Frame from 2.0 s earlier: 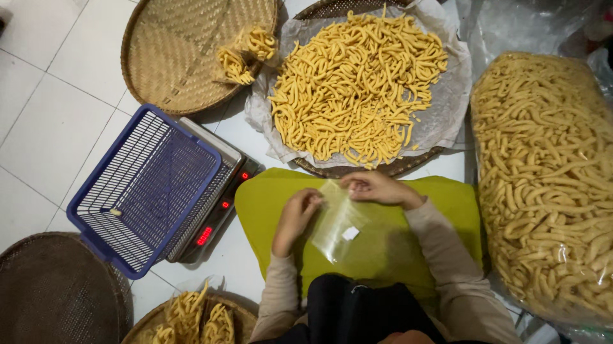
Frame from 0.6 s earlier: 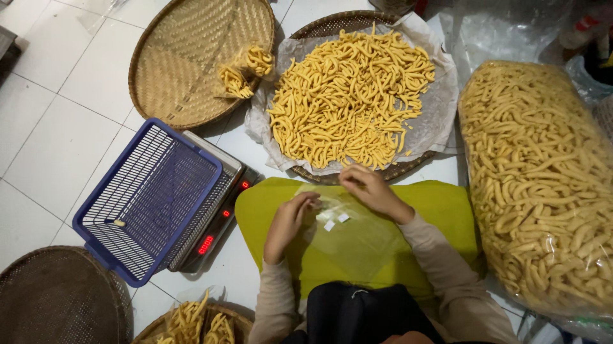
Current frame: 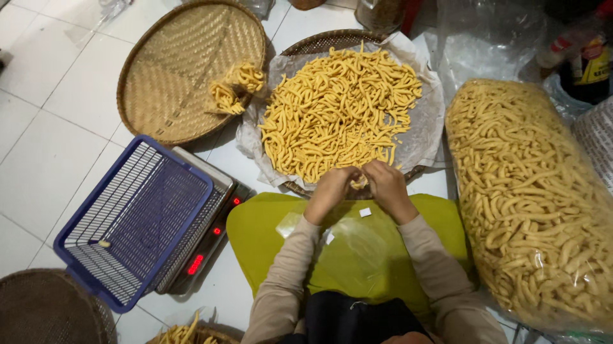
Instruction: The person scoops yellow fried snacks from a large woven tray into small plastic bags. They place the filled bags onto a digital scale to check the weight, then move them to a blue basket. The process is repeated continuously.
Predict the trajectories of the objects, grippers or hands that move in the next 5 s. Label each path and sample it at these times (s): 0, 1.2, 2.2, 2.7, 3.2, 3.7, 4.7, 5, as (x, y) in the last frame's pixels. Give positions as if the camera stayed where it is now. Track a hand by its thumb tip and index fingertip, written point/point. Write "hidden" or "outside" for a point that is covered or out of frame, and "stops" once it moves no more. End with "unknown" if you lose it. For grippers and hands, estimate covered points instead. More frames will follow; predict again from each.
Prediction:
small clear plastic snack bag: (364, 216) (365, 164) (406, 165) (398, 169) (365, 175) (360, 162) (278, 138) (280, 141)
left hand: (355, 181)/(357, 172) (327, 159)/(331, 146) (362, 178)/(368, 174) (362, 178)/(367, 173) (358, 175)/(359, 169) (349, 172)/(355, 161) (264, 141)/(269, 137) (266, 144)/(273, 138)
right hand: (366, 174)/(365, 171) (374, 174)/(376, 170) (364, 172)/(372, 177) (363, 175)/(369, 178) (353, 191)/(355, 190) (347, 192)/(347, 179) (324, 125)/(336, 87) (317, 126)/(319, 94)

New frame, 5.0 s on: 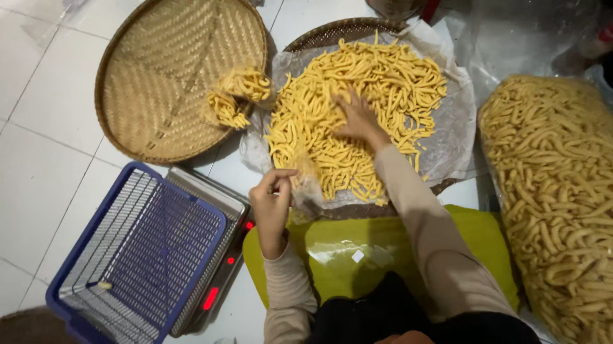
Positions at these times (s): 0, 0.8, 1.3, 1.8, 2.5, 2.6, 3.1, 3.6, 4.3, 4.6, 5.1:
small clear plastic snack bag: (304, 174) (349, 173) (358, 169) (352, 172) (359, 165) (363, 166) (344, 164) (321, 173) (353, 168) (366, 173) (356, 168)
left hand: (286, 178)/(294, 172) (348, 158)/(352, 152) (348, 150)/(351, 138) (344, 151)/(347, 144) (358, 171)/(347, 137) (361, 173)/(355, 136) (339, 166)/(335, 137) (311, 175)/(315, 162) (342, 167)/(344, 151) (357, 178)/(347, 141) (346, 165)/(340, 150)
right hand: (332, 136)/(334, 98) (374, 154)/(376, 135) (366, 170)/(359, 146) (355, 190)/(364, 162) (385, 142)/(395, 122) (379, 144)/(393, 124) (385, 137)/(390, 110) (345, 168)/(347, 137) (375, 144)/(380, 121) (361, 156)/(368, 125) (402, 150)/(417, 126)

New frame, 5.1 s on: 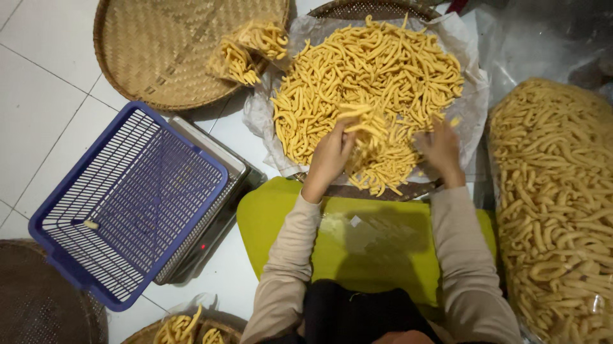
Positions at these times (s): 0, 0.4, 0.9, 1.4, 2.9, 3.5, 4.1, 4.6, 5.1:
small clear plastic snack bag: (365, 140) (357, 139) (365, 139) (377, 147) (358, 128) (384, 139) (387, 150) (386, 151) (392, 148)
left hand: (355, 135)/(352, 120) (359, 151)/(328, 115) (361, 149)/(359, 143) (366, 153)/(366, 145) (345, 132)/(343, 124) (373, 151)/(372, 140) stops
right hand: (412, 131)/(431, 109) (368, 172)/(367, 154) (399, 126)/(400, 113) (378, 145)/(374, 118) (398, 130)/(406, 105) (394, 131)/(398, 97) (380, 156)/(374, 141) (390, 140)/(385, 125) (418, 138)/(415, 129)

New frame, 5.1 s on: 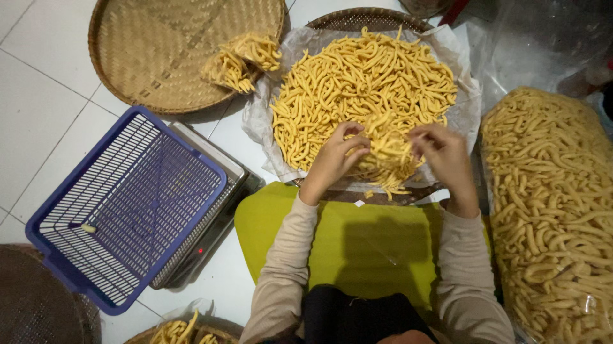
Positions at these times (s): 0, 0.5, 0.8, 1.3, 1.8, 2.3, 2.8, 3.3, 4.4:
small clear plastic snack bag: (387, 151) (389, 156) (390, 151) (381, 143) (391, 150) (393, 160) (395, 154) (356, 139) (188, 187)
left hand: (367, 153)/(367, 143) (377, 162)/(375, 154) (374, 157)/(374, 148) (370, 142)/(369, 133) (375, 153)/(377, 142) (385, 166)/(388, 156) (374, 155)/(375, 147) (347, 138)/(350, 129) (237, 201)/(238, 198)
right hand: (412, 141)/(409, 133) (399, 138)/(400, 124) (450, 126)/(456, 116) (443, 129)/(446, 119) (410, 156)/(412, 139) (394, 176)/(390, 161) (429, 150)/(449, 128) (375, 193)/(378, 193) (366, 225)/(368, 226)

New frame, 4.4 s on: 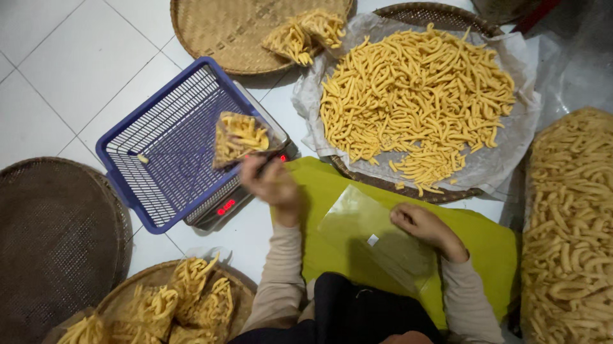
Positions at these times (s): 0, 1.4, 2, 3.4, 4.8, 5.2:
small clear plastic snack bag: (239, 139) (231, 149) (236, 146) (247, 143) (212, 107) outside
left hand: (279, 163)/(281, 159) (261, 168)/(259, 160) (268, 171)/(262, 166) (286, 192)/(285, 187) (175, 71)/(172, 70) outside
right hand: (393, 217)/(395, 219) (247, 155)/(226, 133) (254, 158)/(243, 148) (445, 165)/(453, 154) (426, 170)/(428, 162) (429, 169)/(430, 163)

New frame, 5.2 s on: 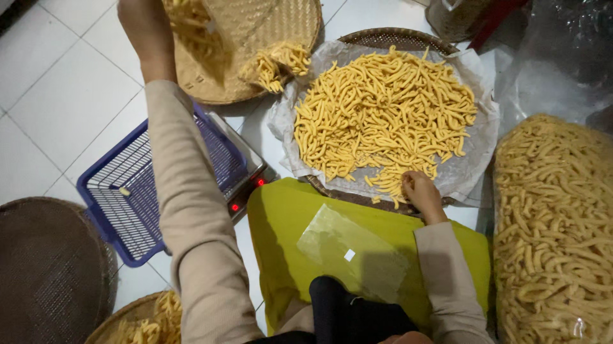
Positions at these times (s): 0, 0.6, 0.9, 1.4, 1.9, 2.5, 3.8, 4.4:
small clear plastic snack bag: (198, 36) (248, 79) stops
small clear plastic bag with white label: (351, 254) (351, 254) (351, 254) (364, 230) (382, 210) (400, 144) (404, 167) (408, 165)
left hand: outside (256, 104)/(255, 88) (304, 181)/(295, 178) (353, 196)/(350, 192) (374, 183)/(377, 182) (345, 147)/(349, 137) (384, 187)/(391, 174) (377, 178)/(387, 167)
right hand: (404, 181)/(405, 176) (402, 183)/(404, 176) (404, 180)/(406, 173) (374, 191)/(368, 182) (391, 176)/(393, 179) (399, 167)/(402, 163) (382, 185)/(385, 189) (374, 184)/(377, 174)

